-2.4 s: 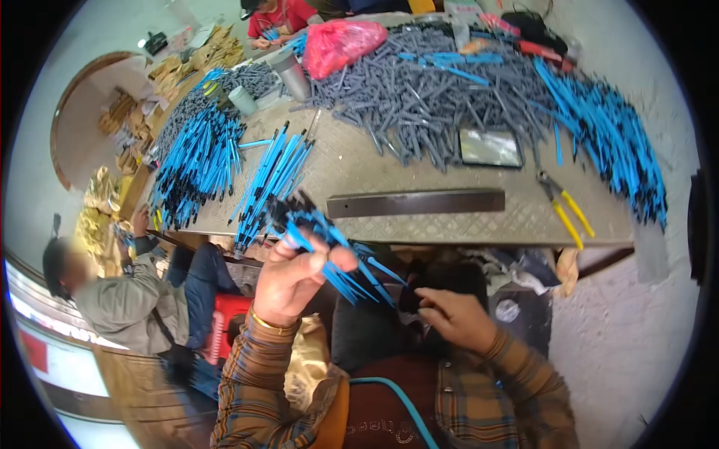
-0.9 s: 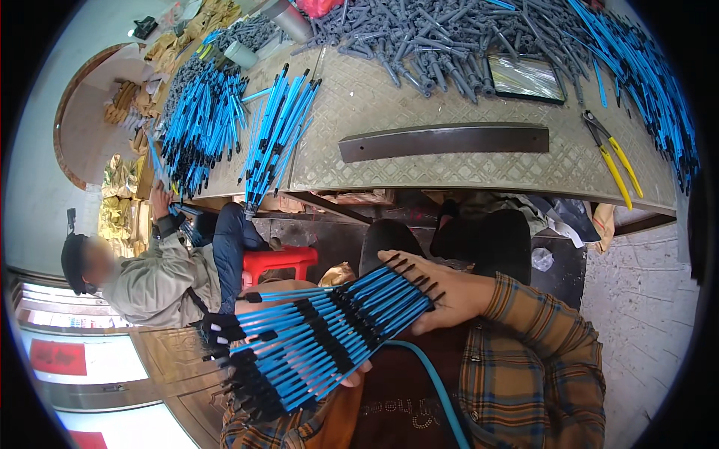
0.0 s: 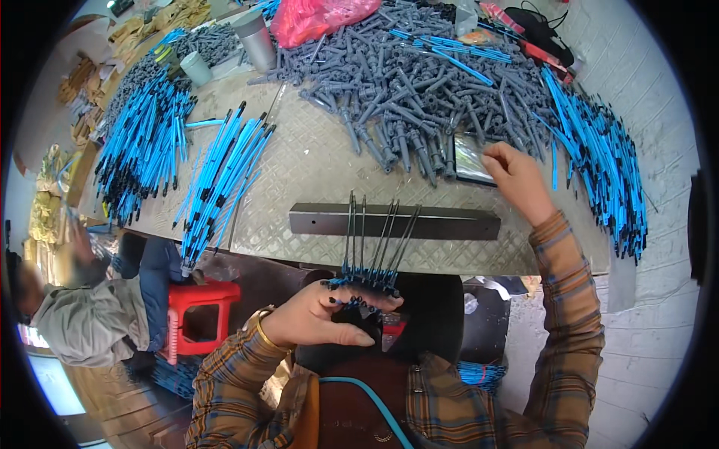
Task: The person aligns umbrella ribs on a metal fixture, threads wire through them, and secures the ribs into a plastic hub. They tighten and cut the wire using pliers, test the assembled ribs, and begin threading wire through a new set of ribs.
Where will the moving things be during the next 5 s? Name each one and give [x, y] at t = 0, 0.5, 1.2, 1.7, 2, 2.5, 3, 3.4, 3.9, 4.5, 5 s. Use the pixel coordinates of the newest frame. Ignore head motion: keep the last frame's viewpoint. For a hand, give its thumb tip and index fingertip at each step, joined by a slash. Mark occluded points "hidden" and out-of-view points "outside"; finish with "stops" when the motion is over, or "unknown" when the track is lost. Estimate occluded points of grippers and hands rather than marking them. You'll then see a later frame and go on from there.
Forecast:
bundle of blue and black umbrella ribs: [366, 281] [359, 260] [358, 260] [357, 258] [356, 258] [359, 260] [358, 263] [358, 262] [356, 265] [365, 280] [366, 268]
thin metal wire: hidden hidden [396, 252] [389, 256] [381, 257] [378, 270] [369, 274] [359, 280] stops
left hand: [368, 345]/[390, 309] [373, 295]/[386, 278] [371, 272]/[380, 257] [369, 275]/[378, 260] [372, 280]/[382, 265] [373, 283]/[385, 268] [374, 287]/[389, 269] [376, 293]/[392, 274] [373, 293]/[390, 279] [352, 278]/[378, 286] [384, 291]/[392, 283]
right hand: [482, 163]/[484, 158] [488, 148]/[491, 147] [425, 264]/[417, 251] [420, 263]/[410, 249] [417, 265]/[406, 255] [405, 276]/[393, 261] [409, 277]/[392, 268] [397, 280]/[378, 274] [387, 279]/[380, 276] [386, 287]/[381, 276] [377, 287]/[372, 275]

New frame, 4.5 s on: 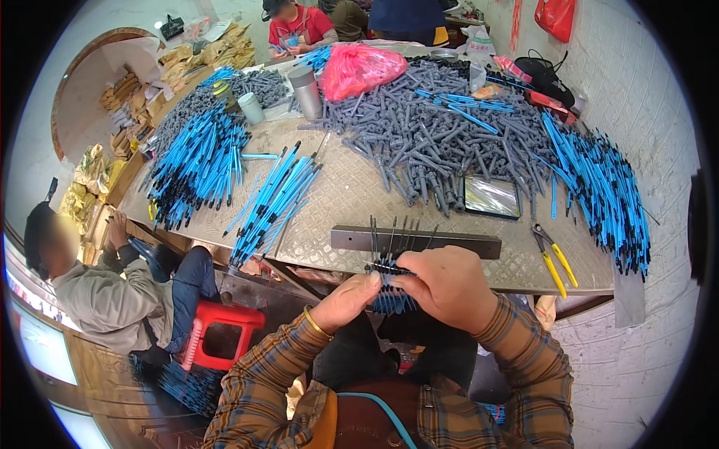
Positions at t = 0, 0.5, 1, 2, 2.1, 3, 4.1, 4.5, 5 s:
thin metal wire: [384, 269] [381, 269] [384, 258] [387, 265] [387, 264] [383, 282] [388, 286] [390, 288] [396, 290]
left hand: [379, 276]/[398, 292] [403, 295]/[411, 290] [402, 288]/[415, 280] [397, 288]/[408, 281] [396, 288]/[409, 282] [400, 301]/[413, 295] unknown
right hand: [404, 278]/[401, 267] [398, 276]/[394, 264] [490, 194]/[490, 189] [443, 269]/[432, 253] [442, 269]/[431, 253] [422, 282]/[410, 256] [428, 281]/[409, 257] [424, 286]/[408, 262] [422, 277]/[412, 252]

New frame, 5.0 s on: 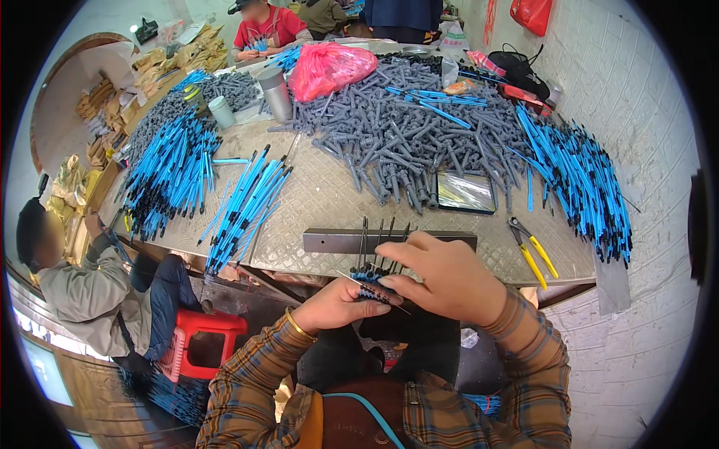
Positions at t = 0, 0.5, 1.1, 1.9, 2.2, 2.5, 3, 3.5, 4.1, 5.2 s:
bundle of blue and black umbrella ribs: [370, 281] [367, 280] [366, 283] [365, 287] [364, 292] [365, 295] [360, 289] [358, 292] [344, 297] [372, 282]
thin metal wire: [373, 292] [364, 284] [364, 285] [365, 286] [365, 290] [366, 293] [361, 295] [359, 299] [348, 302] [368, 282]
thin metal wire: hidden [377, 263] [375, 259] [360, 271] [360, 273] [360, 274] [360, 277] hidden hidden [368, 272]
right hand: [398, 279]/[386, 254] [385, 274]/[374, 260] [386, 267]/[378, 256] [377, 278]/[366, 267] [370, 277]/[366, 268] [365, 277]/[360, 266] [373, 284]/[355, 273] [374, 290]/[361, 281] [343, 286]/[356, 274] [399, 271]/[406, 265]

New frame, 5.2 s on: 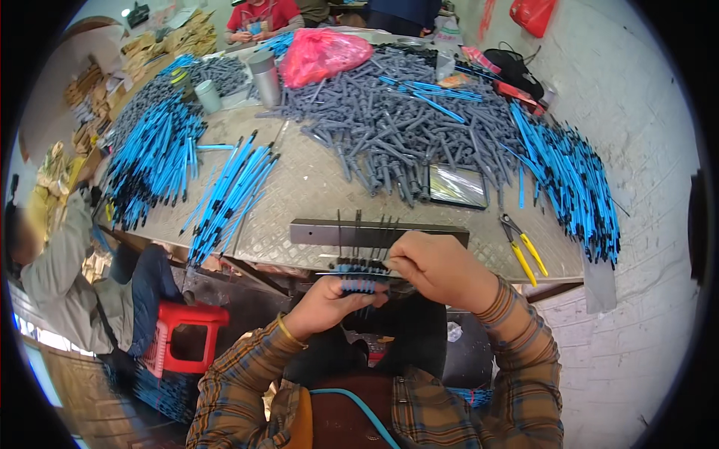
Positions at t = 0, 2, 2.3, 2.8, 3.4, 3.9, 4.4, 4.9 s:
bundle of blue and black umbrella ribs: [362, 275] hidden hidden [352, 265] [343, 261] [339, 265] [339, 272] [324, 371]
thin metal wire: [357, 275] hidden hidden [343, 261] [331, 249] [333, 256] [328, 260] [295, 374]
thin metal wire: [359, 266] hidden hidden [350, 241] [337, 234] [338, 240] [338, 242] [358, 293]
right hand: [392, 265]/[398, 259] [423, 229]/[412, 219] [410, 225]/[400, 218] [387, 220]/[378, 215] [368, 221]/[360, 214] [350, 219]/[347, 213] [372, 244]/[365, 231] [358, 357]/[344, 347]

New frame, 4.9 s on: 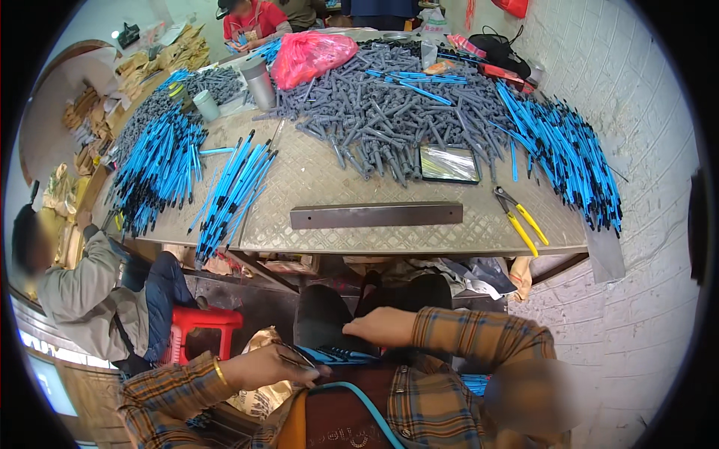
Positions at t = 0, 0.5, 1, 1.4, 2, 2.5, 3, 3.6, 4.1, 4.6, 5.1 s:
bundle of blue and black umbrella ribs: [331, 356] [366, 340] [349, 314] [348, 302] [357, 309] [361, 312] [346, 311] [341, 316] stops
thin metal wire: [301, 358] [373, 324] [344, 280] [341, 258] [355, 276] [355, 284] [338, 268] stops
thin metal wire: [356, 273] [378, 317] [350, 276] [346, 254] [360, 273] [360, 280] [343, 262] [335, 265] stops
gray plastic hub: hidden hidden hidden hidden hidden [341, 124] [305, 252] [302, 272] [300, 269] [302, 270] [305, 273]
left hand: [310, 380]/[323, 372] [367, 348]/[374, 340] [352, 297]/[358, 286] [312, 278]/[310, 264] [331, 143]/[332, 136] [339, 131]/[340, 121] [292, 248]/[304, 236] [295, 264]/[305, 258] [308, 285]/[308, 260] [307, 287]/[308, 261] [306, 286]/[313, 266]
right hand: [365, 341]/[351, 332] [368, 373]/[351, 346] [338, 320]/[338, 316] [335, 300]/[333, 301] [344, 309]/[340, 311] [348, 313]/[343, 313] [332, 310]/[330, 311] [326, 315]/[326, 317] [325, 316]/[325, 314] [327, 317]/[326, 315] [332, 307]/[328, 312]

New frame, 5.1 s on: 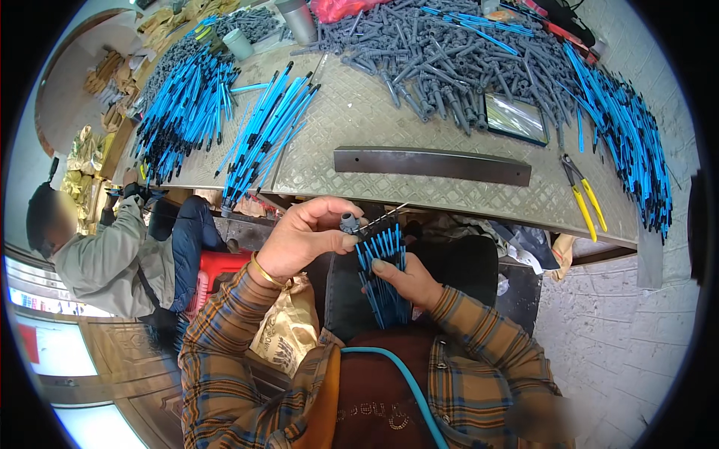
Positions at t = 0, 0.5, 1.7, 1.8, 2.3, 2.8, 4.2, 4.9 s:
bundle of blue and black umbrella ribs: [384, 273] [385, 273] [381, 280] [381, 280] [377, 280] [380, 281] [405, 282] [411, 287]
thin metal wire: [380, 220] [381, 218] [385, 228] [384, 228] [379, 227] [381, 221] [414, 228] [406, 227]
thin metal wire: [384, 217] [386, 214] [389, 224] [389, 224] [383, 224] [386, 222] [417, 226] [410, 227]
gray plastic hub: [349, 223] [355, 220] [360, 232] [361, 232] [357, 228] [361, 229] [391, 231] [390, 237]
left hand: [349, 238]/[359, 215] [358, 246]/[355, 214] [359, 250]/[370, 225] [359, 250]/[370, 225] [363, 253]/[366, 227] [364, 246]/[373, 220] [398, 253]/[403, 232] [404, 256]/[419, 215]
right hand: [374, 263]/[368, 267] [376, 261]/[370, 268] [376, 265]/[363, 276] [377, 263]/[363, 277] [369, 268]/[367, 270] [383, 263]/[382, 252] [408, 275]/[401, 262] [414, 272]/[397, 275]

